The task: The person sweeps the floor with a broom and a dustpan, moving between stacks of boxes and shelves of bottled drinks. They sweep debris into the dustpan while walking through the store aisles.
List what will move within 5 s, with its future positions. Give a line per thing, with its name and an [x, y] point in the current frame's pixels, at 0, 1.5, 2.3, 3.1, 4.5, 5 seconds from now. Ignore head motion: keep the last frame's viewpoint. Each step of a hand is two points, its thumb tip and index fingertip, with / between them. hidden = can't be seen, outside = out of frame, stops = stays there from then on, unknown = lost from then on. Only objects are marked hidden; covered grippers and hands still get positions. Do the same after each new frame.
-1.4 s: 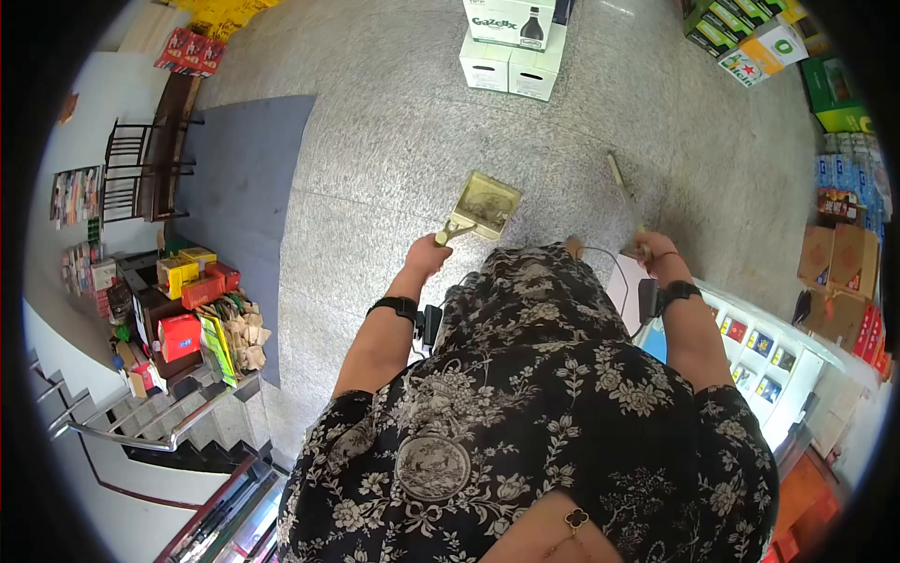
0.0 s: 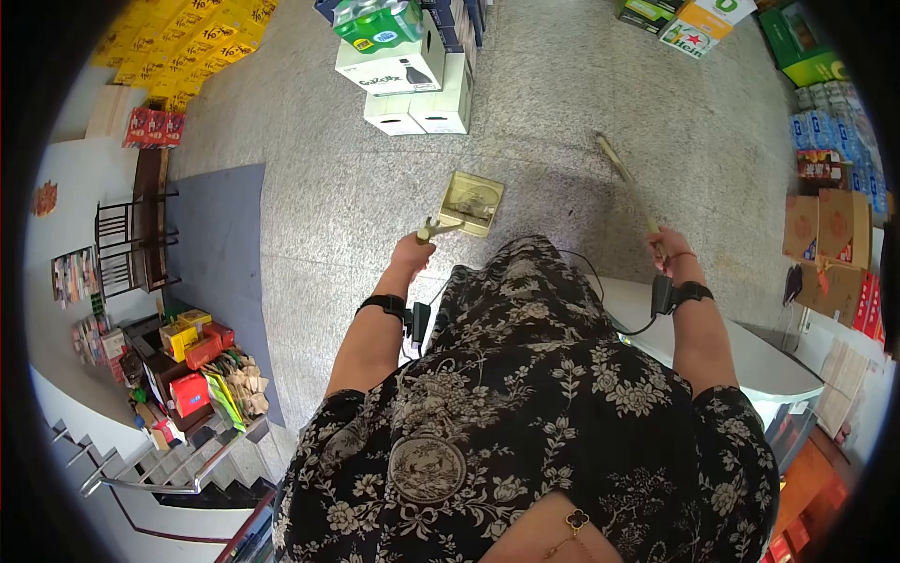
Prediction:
pale yellow long-handled dustpan: [470, 205] [496, 133] [509, 107] [602, 76] [646, 40] [641, 21]
pale-handled broom: [629, 183] [654, 163] [564, 120] [740, 146] [739, 92] [710, 51]
left hand: [430, 247]/[428, 246] [459, 161]/[456, 162] [478, 124]/[474, 127] [572, 89]/[567, 91] [630, 44]/[619, 45] [625, 23]/[615, 25]
right hand: [649, 235]/[651, 234] [665, 215]/[666, 215] [611, 164]/[603, 157] [741, 174]/[741, 178] [760, 132]/[757, 133] [735, 86]/[731, 85]

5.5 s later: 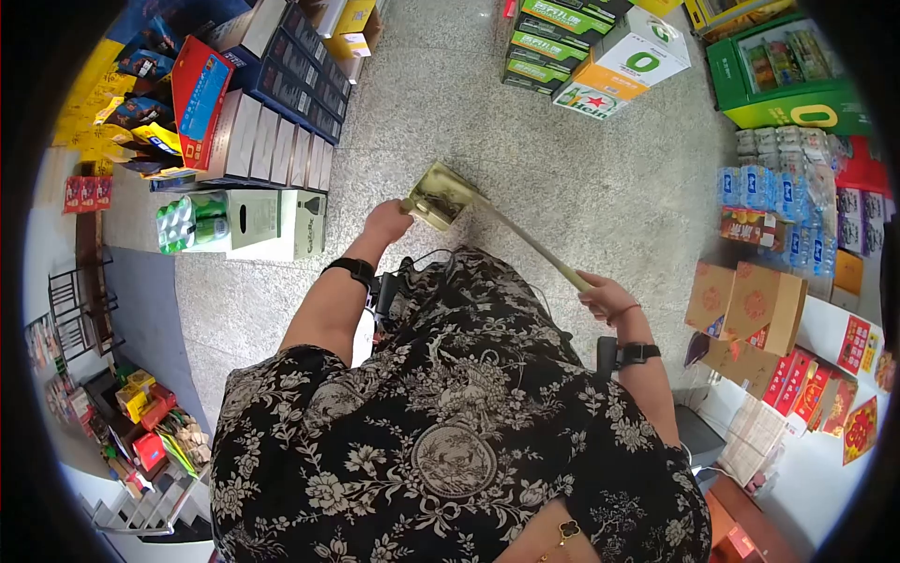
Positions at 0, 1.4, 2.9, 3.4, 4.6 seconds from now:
pale yellow long-handled dustpan: [439, 198] [482, 165] [381, 127] [370, 112] [398, 42]
pale-handled broom: [517, 232] [562, 152] [442, 93] [471, 38] outside
left hand: [408, 218]/[403, 213] [459, 203]/[446, 201] [365, 164]/[359, 164] [355, 158]/[350, 162] [387, 75]/[378, 83]
right hand: [583, 299]/[575, 275] [622, 194]/[610, 179] [518, 104]/[506, 99] [496, 59]/[501, 60] outside

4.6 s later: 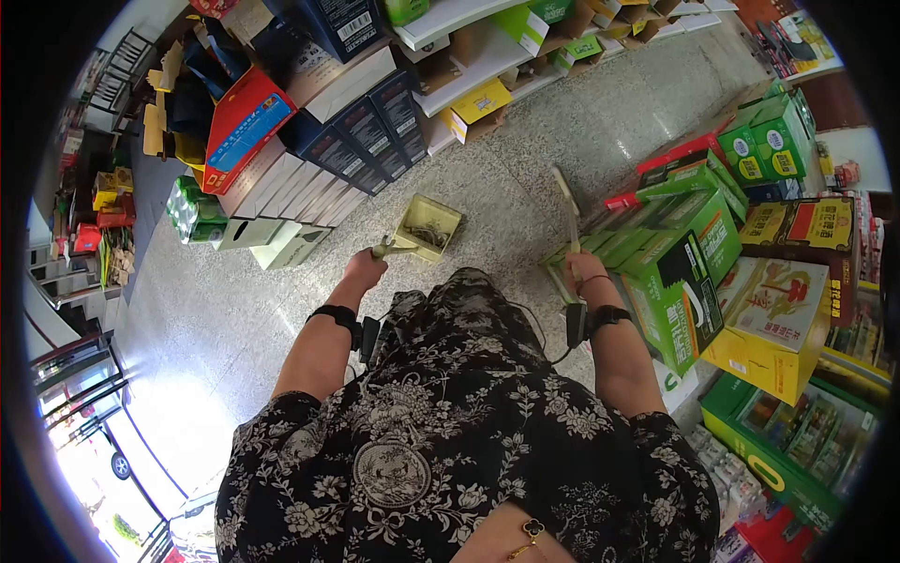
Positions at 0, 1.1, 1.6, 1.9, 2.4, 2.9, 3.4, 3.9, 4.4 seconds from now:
pale yellow long-handled dustpan: [427, 228] [451, 160] [470, 134] [486, 129] [542, 113] [575, 111] [591, 112] [590, 104] [581, 79]
pale-handled broom: [572, 221] [545, 152] [572, 155] [539, 141] [622, 129] [643, 130] [638, 128] [665, 133] [628, 97]
left hand: [384, 265]/[379, 256] [420, 186]/[417, 181] [438, 163]/[436, 159] [460, 149]/[457, 147] [507, 123]/[503, 123] [538, 114]/[531, 113] [557, 105]/[551, 105] [558, 97]/[552, 98] [560, 76]/[557, 76]
right hand: [565, 253]/[567, 250] [579, 205]/[580, 193] [580, 198]/[579, 195] [573, 185]/[569, 180] [639, 170]/[638, 166] [641, 162]/[638, 159] [659, 168]/[652, 164] [661, 162]/[659, 161] [652, 130]/[645, 128]

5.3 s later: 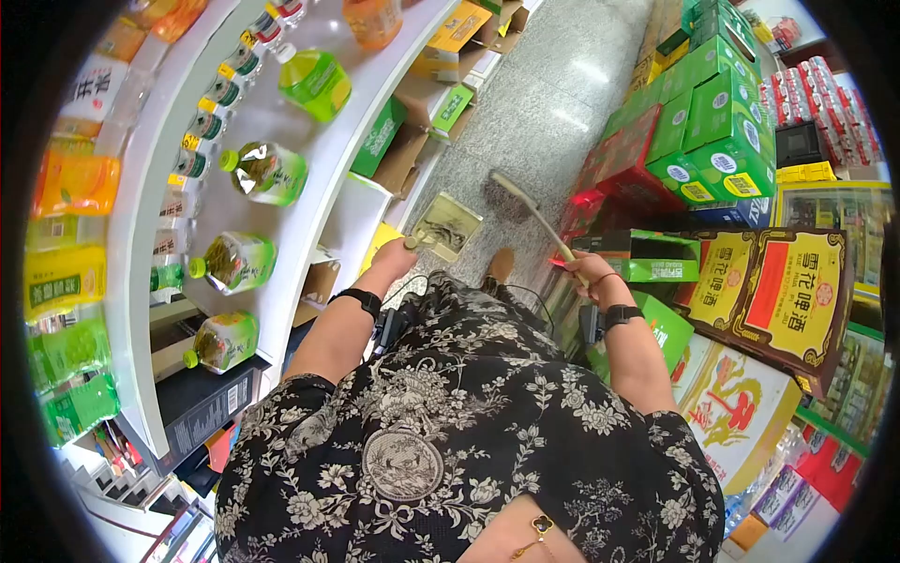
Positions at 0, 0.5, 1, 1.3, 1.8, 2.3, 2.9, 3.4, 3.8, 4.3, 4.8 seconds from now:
pale yellow long-handled dustpan: [446, 228] [478, 196] [487, 190] [496, 177] [502, 159] [502, 136] [500, 109] [498, 96] [496, 94] [500, 90] [520, 74]
pale-handled broom: [543, 222] [556, 173] [593, 155] [567, 162] [576, 149] [594, 126] [564, 110] [588, 89] [544, 94] [592, 77] [589, 73]
left hand: [413, 256]/[412, 249] [443, 226]/[440, 223] [452, 221]/[449, 218] [462, 205]/[458, 203] [474, 182]/[467, 180] [477, 160]/[469, 158] [480, 132]/[476, 130] [483, 119]/[479, 117] [485, 115]/[479, 115] [485, 112]/[481, 111] [506, 97]/[499, 97]
right hand: [567, 266]/[562, 257] [609, 220]/[601, 209] [604, 191]/[601, 187] [606, 203]/[597, 191] [630, 194]/[618, 183] [612, 164]/[609, 160] [627, 149]/[619, 144] [601, 121]/[599, 119] [593, 131]/[586, 123] [618, 113]/[613, 109] [622, 106]/[617, 103]

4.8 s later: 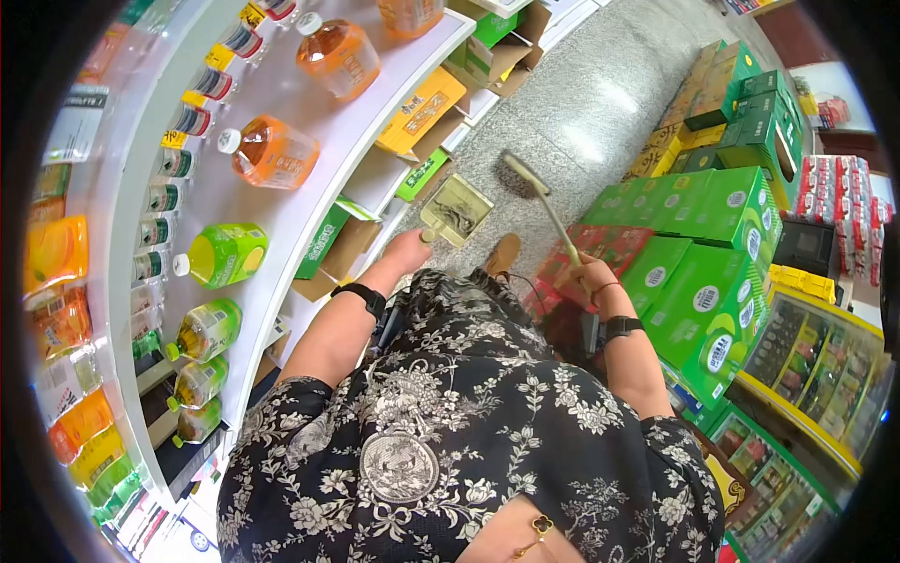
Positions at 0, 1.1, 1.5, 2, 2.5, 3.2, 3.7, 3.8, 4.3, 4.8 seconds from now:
pale yellow long-handled dustpan: [456, 211] [514, 160] [546, 143] [547, 119] [551, 94] [566, 87] [585, 77] [592, 73] [610, 67] [621, 66]
pale-handled broom: [548, 211] [603, 172] [606, 162] [646, 146] [606, 118] [651, 130] [632, 99] [642, 95] [688, 92] [668, 81]
left hand: [427, 251]/[424, 241] [491, 186]/[483, 182] [514, 154]/[511, 154] [525, 137]/[519, 136] [537, 105]/[531, 105] [539, 92]/[533, 94] [560, 82]/[551, 83] [560, 79]/[553, 81] [582, 69]/[574, 70] [599, 66]/[592, 67]
right hand: [571, 268]/[569, 260] [619, 222]/[615, 212] [642, 214]/[634, 200] [657, 187]/[656, 185] [650, 171]/[642, 164] [660, 163]/[659, 163] [669, 146]/[662, 138] [678, 140]/[671, 136] [701, 122]/[698, 125] [700, 120]/[691, 116]

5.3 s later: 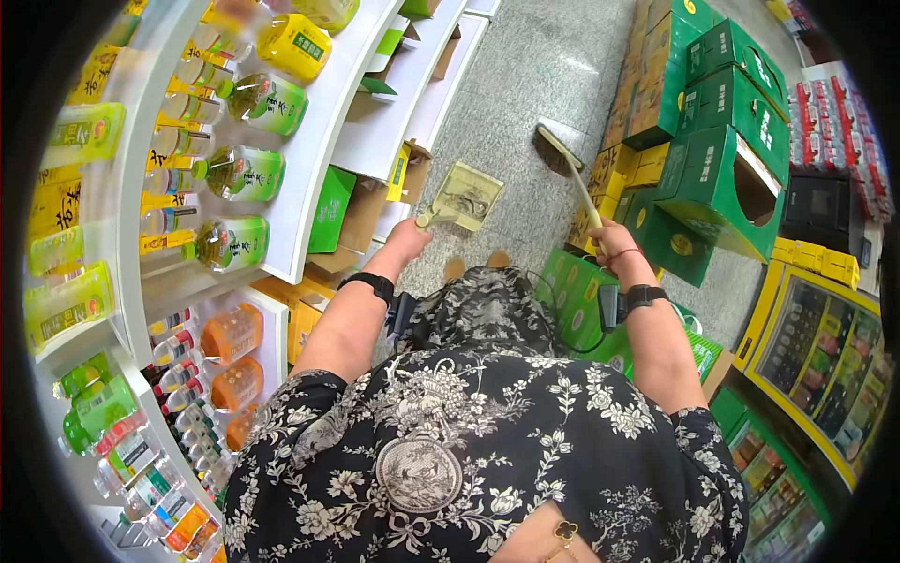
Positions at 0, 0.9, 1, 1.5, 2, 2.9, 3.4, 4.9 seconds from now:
pale yellow long-handled dustpan: [464, 198] [453, 148] [451, 143] [459, 119] [485, 82] [519, 55] [525, 45] outside
pale-handled broom: [578, 180] [567, 136] [582, 134] [502, 120] [572, 66] [572, 58] [631, 57] outside
left hand: [429, 236]/[426, 230] [428, 178]/[424, 174] [426, 175]/[423, 171] [446, 143]/[443, 143] [458, 114]/[452, 116] [490, 71]/[485, 72] [496, 56]/[493, 60] [512, 1]/[507, 4]
right hand: [589, 231]/[590, 219] [594, 189]/[599, 180] [595, 172]/[597, 167] [548, 161]/[547, 149] [610, 106]/[607, 99] [635, 100]/[625, 90] [650, 89]/[652, 89] [615, 23]/[612, 24]

